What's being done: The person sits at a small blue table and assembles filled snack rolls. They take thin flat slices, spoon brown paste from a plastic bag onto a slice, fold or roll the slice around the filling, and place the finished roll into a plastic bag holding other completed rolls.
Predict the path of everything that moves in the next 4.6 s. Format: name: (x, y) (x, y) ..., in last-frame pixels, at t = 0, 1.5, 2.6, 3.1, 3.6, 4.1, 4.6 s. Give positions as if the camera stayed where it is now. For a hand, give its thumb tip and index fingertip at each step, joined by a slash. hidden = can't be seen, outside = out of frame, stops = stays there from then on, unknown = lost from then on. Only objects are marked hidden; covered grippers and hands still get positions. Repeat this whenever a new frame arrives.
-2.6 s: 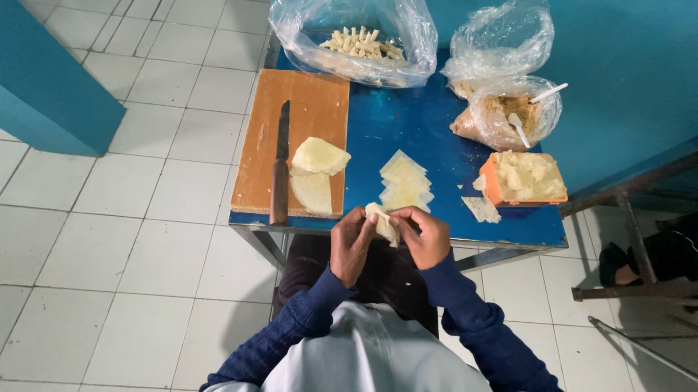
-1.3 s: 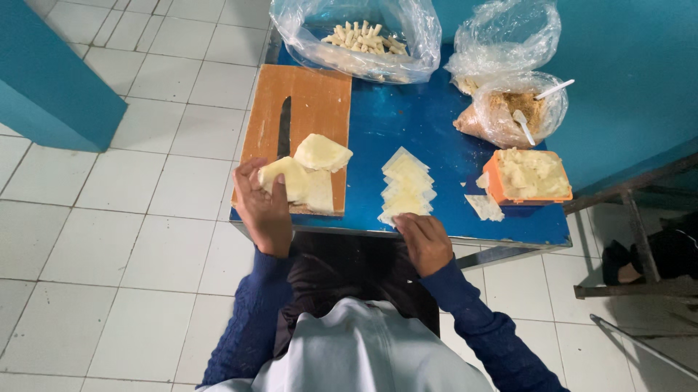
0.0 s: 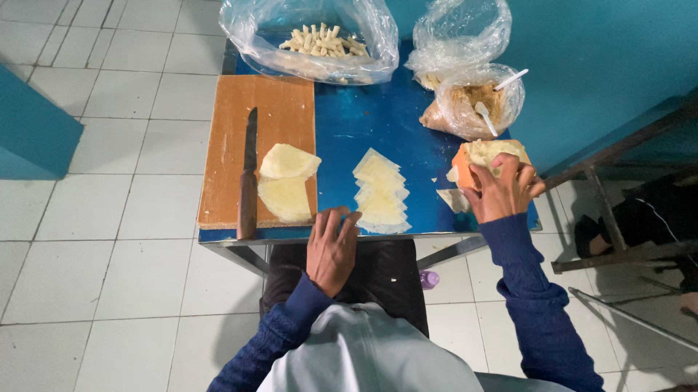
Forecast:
left hand: (355, 230)/(357, 213) (383, 238)/(369, 198) (385, 230)/(369, 204) (391, 232)/(371, 208) (391, 231)/(371, 209) (386, 212)/(370, 170) (386, 205)/(367, 172)
right hand: (465, 191)/(472, 170) (409, 216)/(384, 199) (409, 199)/(377, 181) (423, 190)/(389, 168) (415, 183)/(385, 164) (413, 178)/(374, 171) (417, 161)/(380, 146)

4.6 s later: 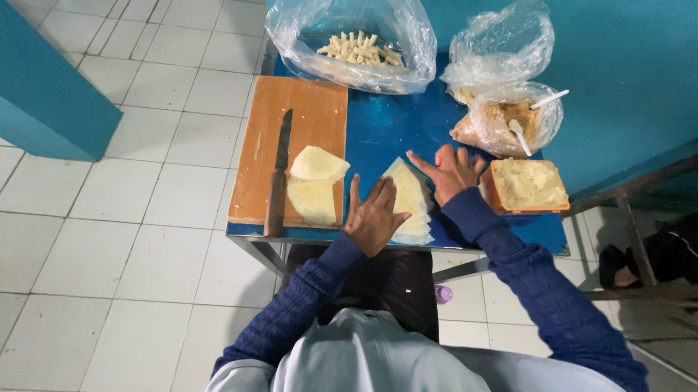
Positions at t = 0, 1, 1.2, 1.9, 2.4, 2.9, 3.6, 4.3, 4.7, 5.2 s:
white plastic spoon: (519, 135) (519, 135) (516, 133) (507, 128) (522, 137) (538, 136) (533, 141) (539, 139) (446, 203) (416, 230)
left hand: (408, 216)/(392, 183) (407, 213)/(391, 184) (406, 209)/(391, 184) (390, 228)/(390, 205) (384, 234)/(380, 213) (388, 231)/(379, 221) (387, 229)/(386, 226) (385, 226)/(384, 217) (384, 227)/(381, 211) (389, 227)/(386, 209)
right hand: (441, 175)/(406, 158) (435, 172)/(411, 156) (485, 125)/(496, 115) (522, 145)/(525, 135) (533, 135)/(532, 132) (555, 146)/(551, 140) (555, 152)/(550, 146) (558, 153)/(552, 143) (472, 216)/(463, 208) (444, 238)/(436, 232)

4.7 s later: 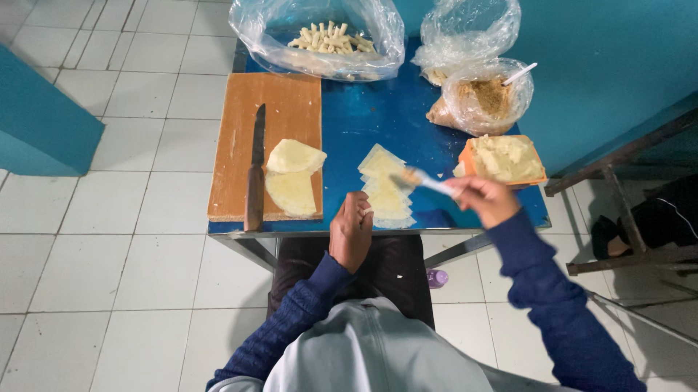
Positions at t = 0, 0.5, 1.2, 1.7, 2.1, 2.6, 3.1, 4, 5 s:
white plastic spoon: (431, 183) (401, 213) (474, 142) (490, 108) stops
left hand: (369, 213)/(364, 197) (374, 212)/(369, 195) (379, 233)/(378, 202) (383, 227)/(382, 207) (385, 237)/(384, 211) (385, 236)/(385, 211) (383, 212)/(382, 209) (385, 208)/(383, 203) (383, 205)/(382, 195)
right hand: (458, 194)/(448, 187) (431, 218)/(422, 213) (502, 163)/(497, 154) (428, 218)/(429, 208) (415, 223)/(416, 217) (402, 223)/(402, 210) (398, 204)/(398, 199) (391, 210)/(393, 204) (393, 203)/(393, 198)

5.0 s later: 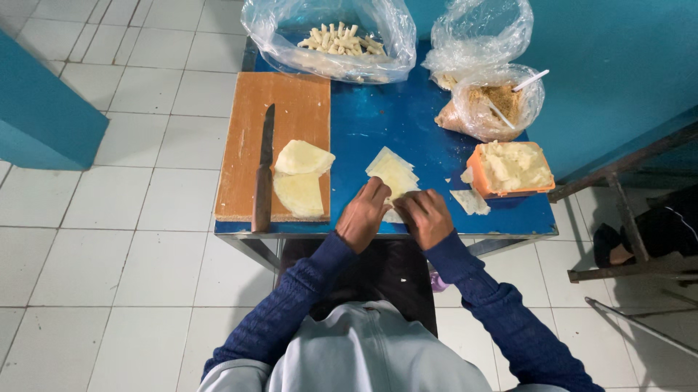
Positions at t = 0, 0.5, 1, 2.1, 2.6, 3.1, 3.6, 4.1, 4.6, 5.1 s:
thin pale pastry wrapper: (390, 204) (388, 197) (394, 185) (367, 23) hidden hidden hidden hidden hidden hidden
torn wrapper scrap: (471, 201) (471, 201) (471, 201) hidden (462, 196) (396, 207) (399, 223) stops
left hand: (389, 208)/(388, 198) (377, 202)/(378, 188) (379, 206)/(372, 194) (379, 188)/(379, 185) (376, 207)/(369, 200) (370, 209)/(368, 207) (381, 214)/(370, 207) (380, 212)/(375, 210) (379, 212)/(375, 205) (379, 211)/(376, 205)
right hand: (400, 206)/(399, 201) (406, 206)/(393, 189) (399, 188)/(399, 168) (419, 43)/(408, 25) (462, 208)/(468, 193) (397, 214)/(403, 199) (443, 196)/(439, 181) (507, 114)/(508, 116) (512, 107)/(521, 106) (520, 110)/(518, 101)

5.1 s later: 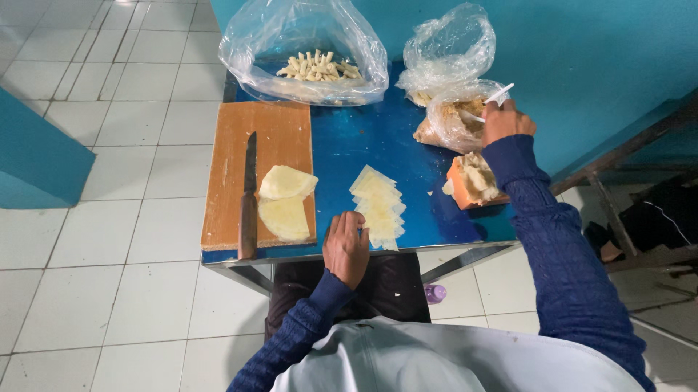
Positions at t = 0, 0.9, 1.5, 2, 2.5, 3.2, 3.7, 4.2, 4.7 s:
white plastic spoon: (476, 118) (482, 121) (391, 226) (396, 229) (485, 126) (499, 125) (403, 214) (404, 213) (479, 123)
right hand: (491, 122)/(489, 114) (504, 127)/(507, 127) (419, 230)/(417, 228) (426, 234)/(421, 234) (505, 125)/(499, 127) (524, 129)/(523, 125) (425, 213)/(423, 207) (434, 221)/(431, 215) (451, 171)/(451, 172)

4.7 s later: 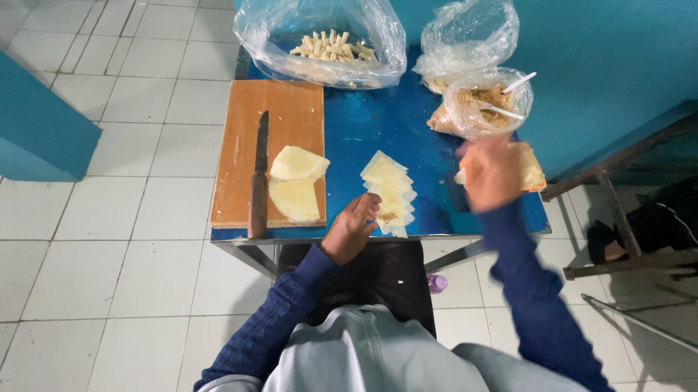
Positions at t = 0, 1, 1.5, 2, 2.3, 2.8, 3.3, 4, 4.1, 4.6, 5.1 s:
thin pale pastry wrapper: (394, 215) (389, 217) (386, 216) (387, 214) (385, 214) (383, 211) (383, 210) (381, 202) (380, 195) (379, 188) (398, 179)
left hand: (373, 225)/(378, 201) (378, 230)/(383, 205) (379, 236)/(381, 210) (381, 209)/(381, 207) (381, 221)/(380, 214) (376, 207)/(379, 204) (378, 206)/(378, 204) (374, 214)/(377, 196) (370, 223)/(381, 201) (367, 229)/(382, 206) (369, 229)/(382, 205)
right hand: (465, 160)/(465, 160) (408, 215)/(408, 210) (401, 218)/(403, 213) (393, 223)/(395, 212) (392, 213)/(394, 209) (389, 213)/(391, 207) (387, 212)/(392, 205) (401, 207)/(385, 189) (398, 201)/(382, 183) (385, 191)/(375, 169) (398, 182)/(405, 141)

